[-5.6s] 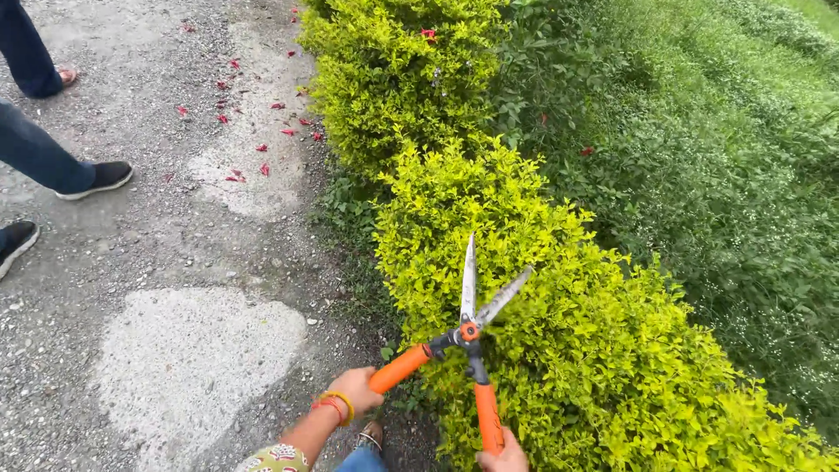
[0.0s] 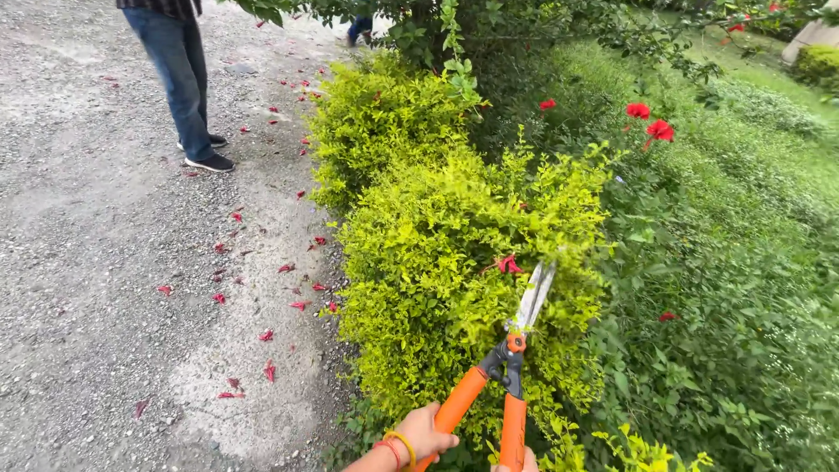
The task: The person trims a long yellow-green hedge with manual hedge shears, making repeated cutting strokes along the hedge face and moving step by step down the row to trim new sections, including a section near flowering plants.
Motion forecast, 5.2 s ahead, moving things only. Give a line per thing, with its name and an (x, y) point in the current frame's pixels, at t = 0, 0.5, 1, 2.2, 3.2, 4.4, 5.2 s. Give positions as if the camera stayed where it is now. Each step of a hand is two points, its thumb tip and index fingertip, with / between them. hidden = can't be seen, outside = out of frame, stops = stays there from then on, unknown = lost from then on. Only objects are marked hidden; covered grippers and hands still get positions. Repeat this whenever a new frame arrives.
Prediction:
orange-handled hedge shears: (516, 342) (501, 381) (551, 337) (502, 347) (517, 304) (549, 300) (552, 370)
left hand: (455, 441)/(446, 423) (401, 453)/(406, 436) (477, 433)/(475, 417) (420, 445)/(424, 423) (452, 399)/(452, 388) (471, 382)/(470, 369) (456, 390)/(458, 380)

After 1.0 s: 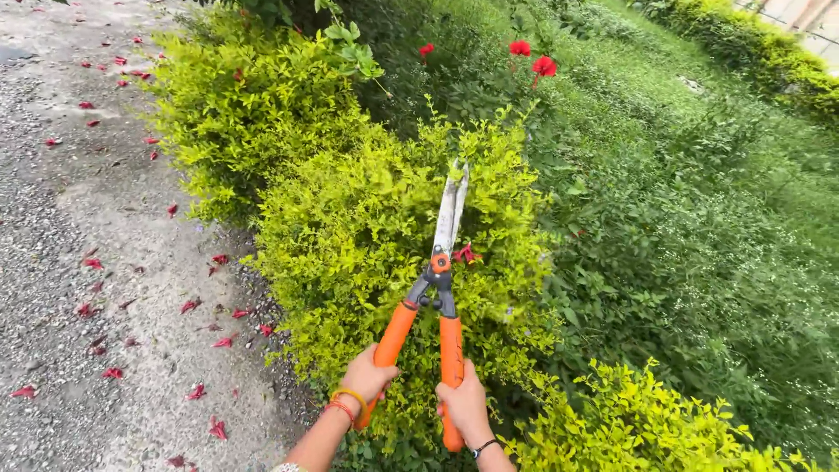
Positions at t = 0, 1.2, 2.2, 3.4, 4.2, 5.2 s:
orange-handled hedge shears: (440, 264) (399, 286) (403, 241) (432, 230) (448, 292) (410, 291)
left hand: (395, 373)/(390, 360) (344, 406)/(343, 384) (364, 353)/(361, 342) (378, 332)/(374, 319) (366, 344)/(365, 334) (352, 353)/(359, 346)
right hand: (440, 388)/(453, 364) (449, 407)/(452, 381) (401, 362)/(414, 337) (413, 346)/(424, 321) (420, 406)/(442, 392) (378, 398)/(396, 395)

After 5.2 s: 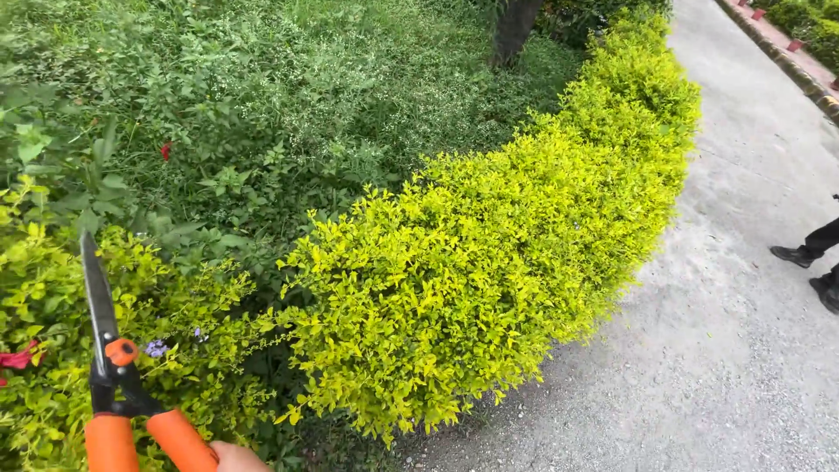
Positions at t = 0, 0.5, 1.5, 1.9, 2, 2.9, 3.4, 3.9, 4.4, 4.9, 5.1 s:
orange-handled hedge shears: (121, 353) (200, 332) (268, 300) (236, 354) (224, 343) (279, 316) (248, 312) (254, 351) (174, 346) (76, 399) (113, 445)
left hand: (161, 461)/(156, 447) (238, 428)/(229, 430) (285, 406)/(274, 402) (263, 454)/(250, 446) (260, 442)/(244, 431) (321, 429)/(302, 415) (323, 429)/(298, 443) (319, 465)/(303, 464) (291, 433)/(281, 435) outside outside
right hand: (241, 444)/(250, 417) (308, 412)/(292, 388) (367, 377)/(349, 350) (309, 466)/(301, 433) (285, 467)/(281, 446) (350, 425)/(340, 398) (384, 350)/(369, 324) (389, 375)/(368, 355) (317, 414)/(296, 381) (245, 471)/(231, 431) (290, 464)/(268, 433)

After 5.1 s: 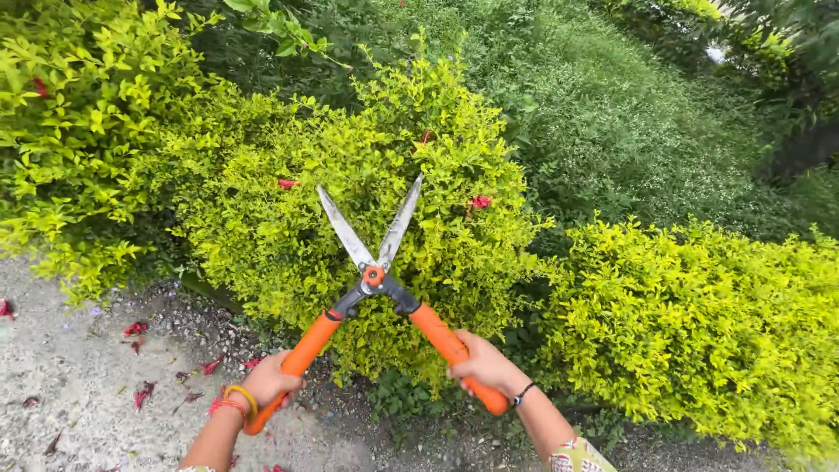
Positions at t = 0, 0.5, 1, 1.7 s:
orange-handled hedge shears: (374, 277) (398, 257) (416, 270) (437, 256)
left hand: (311, 383)/(310, 366) (370, 375)/(365, 362) (413, 375)/(404, 366) (428, 362)/(422, 352)
right hand: (447, 371)/(444, 343) (459, 358)/(459, 332) (473, 351)/(473, 324) (473, 347)/(477, 322)

